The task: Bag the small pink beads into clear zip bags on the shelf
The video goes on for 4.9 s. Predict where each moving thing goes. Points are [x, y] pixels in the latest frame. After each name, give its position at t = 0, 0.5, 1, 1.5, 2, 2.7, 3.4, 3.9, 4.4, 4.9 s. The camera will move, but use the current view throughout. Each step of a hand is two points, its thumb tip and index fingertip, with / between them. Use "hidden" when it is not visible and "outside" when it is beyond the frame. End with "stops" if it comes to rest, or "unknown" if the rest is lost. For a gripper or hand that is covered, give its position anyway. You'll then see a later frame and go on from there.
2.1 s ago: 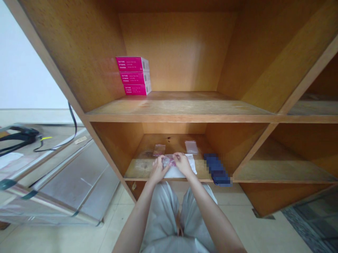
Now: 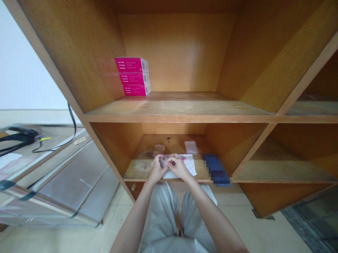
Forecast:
small clear zip bag: [164, 162] [168, 167] [170, 169] [170, 169] [172, 170] [172, 172] [172, 173] [172, 173] [172, 171] [172, 168]
left hand: [168, 165]/[163, 157] [166, 158]/[163, 154] [168, 162]/[167, 163] [166, 162]/[166, 163] [170, 163]/[170, 165] [171, 165]/[172, 167] [171, 166]/[171, 167] [170, 166]/[170, 168] [168, 164]/[171, 163] [168, 165]/[170, 163]
right hand: [168, 163]/[167, 164] [175, 158]/[174, 159] [177, 160]/[177, 158] [176, 162]/[176, 166] [176, 162]/[177, 168] [173, 166]/[174, 167] [173, 167]/[174, 168] [174, 165]/[175, 169] [176, 162]/[176, 168] [178, 161]/[178, 168]

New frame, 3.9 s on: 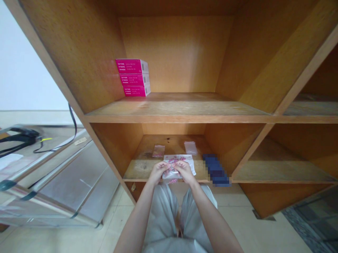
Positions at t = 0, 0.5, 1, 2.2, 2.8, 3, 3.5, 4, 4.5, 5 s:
small clear zip bag: [172, 173] [171, 171] [171, 168] [160, 148] stops
small clear zip bag: [191, 148] [191, 148] [191, 148] [191, 148] [191, 148] [191, 148] [191, 148] [190, 146] [181, 144] [175, 153]
left hand: [169, 166]/[170, 168] [168, 164]/[171, 164] [167, 165]/[169, 163] [158, 151]/[159, 151] [159, 154]/[158, 150] [160, 154]/[159, 149] [160, 154]/[158, 149] [160, 154]/[158, 150] [159, 154]/[158, 149] [163, 154]/[162, 152]
right hand: [174, 165]/[175, 169] [176, 163]/[176, 168] [178, 161]/[178, 168] [181, 158]/[177, 159] [179, 160]/[176, 162] [176, 161]/[174, 162] [188, 153]/[190, 148] [189, 151]/[188, 151] [189, 150]/[187, 149] [180, 162]/[181, 162]

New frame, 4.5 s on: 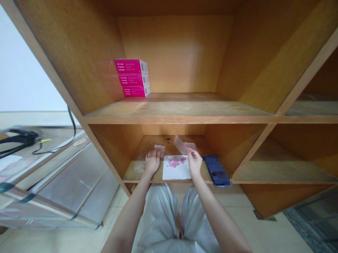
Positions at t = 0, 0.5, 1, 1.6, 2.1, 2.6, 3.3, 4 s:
small clear zip bag: [181, 145] [175, 155] [173, 158] [175, 163] [175, 165] stops
left hand: [159, 154]/[158, 150] [163, 155]/[162, 152] [168, 157]/[170, 159] [176, 161]/[176, 164] [174, 161]/[176, 164] [175, 163]/[177, 166] stops
right hand: [189, 151]/[187, 149] [180, 163]/[181, 163] [183, 165]/[178, 163] [181, 165]/[176, 163] [178, 166]/[175, 163] [178, 166]/[175, 165] [177, 167]/[174, 167] [174, 168]/[173, 167]

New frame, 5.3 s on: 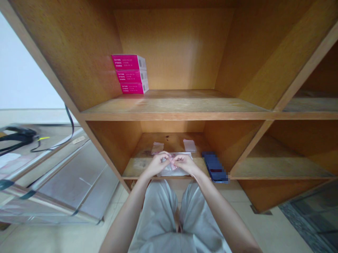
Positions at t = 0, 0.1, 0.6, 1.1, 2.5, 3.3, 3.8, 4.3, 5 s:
small clear zip bag: [171, 165] [171, 165] [171, 165] [170, 164] [168, 165] [162, 159] stops
left hand: [171, 160]/[172, 163] [172, 160]/[172, 163] [171, 158]/[171, 163] [169, 160]/[169, 162] [172, 173]/[173, 155] [166, 162]/[164, 154] [163, 161]/[160, 153] [165, 162]/[162, 153] [166, 163]/[162, 154]
right hand: [173, 162]/[174, 166] [172, 163]/[173, 166] [172, 160]/[173, 165] [172, 161]/[172, 163] [168, 166]/[166, 169] [184, 152]/[182, 151] [187, 156]/[184, 156] [187, 157]/[185, 157] [163, 155]/[162, 157]

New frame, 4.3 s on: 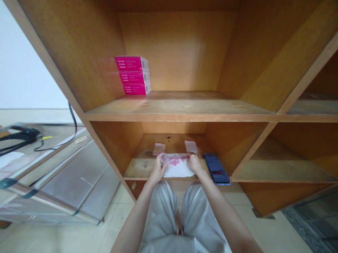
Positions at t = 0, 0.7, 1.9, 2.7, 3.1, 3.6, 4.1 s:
right hand: [188, 158]/[186, 159] [165, 156]/[164, 158] [187, 159]/[184, 159] [179, 152]/[177, 152] [169, 154]/[168, 157] [188, 159]/[182, 157] [188, 157]/[184, 157]

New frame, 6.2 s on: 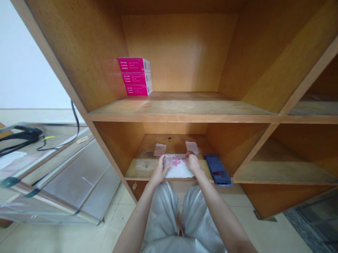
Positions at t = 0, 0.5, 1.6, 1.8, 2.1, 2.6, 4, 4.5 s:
right hand: [189, 157]/[186, 156] [171, 155]/[169, 157] [189, 159]/[186, 160] [188, 157]/[186, 158] [178, 154]/[177, 153] [183, 156]/[179, 153] [174, 157]/[171, 157] [186, 159]/[184, 155]

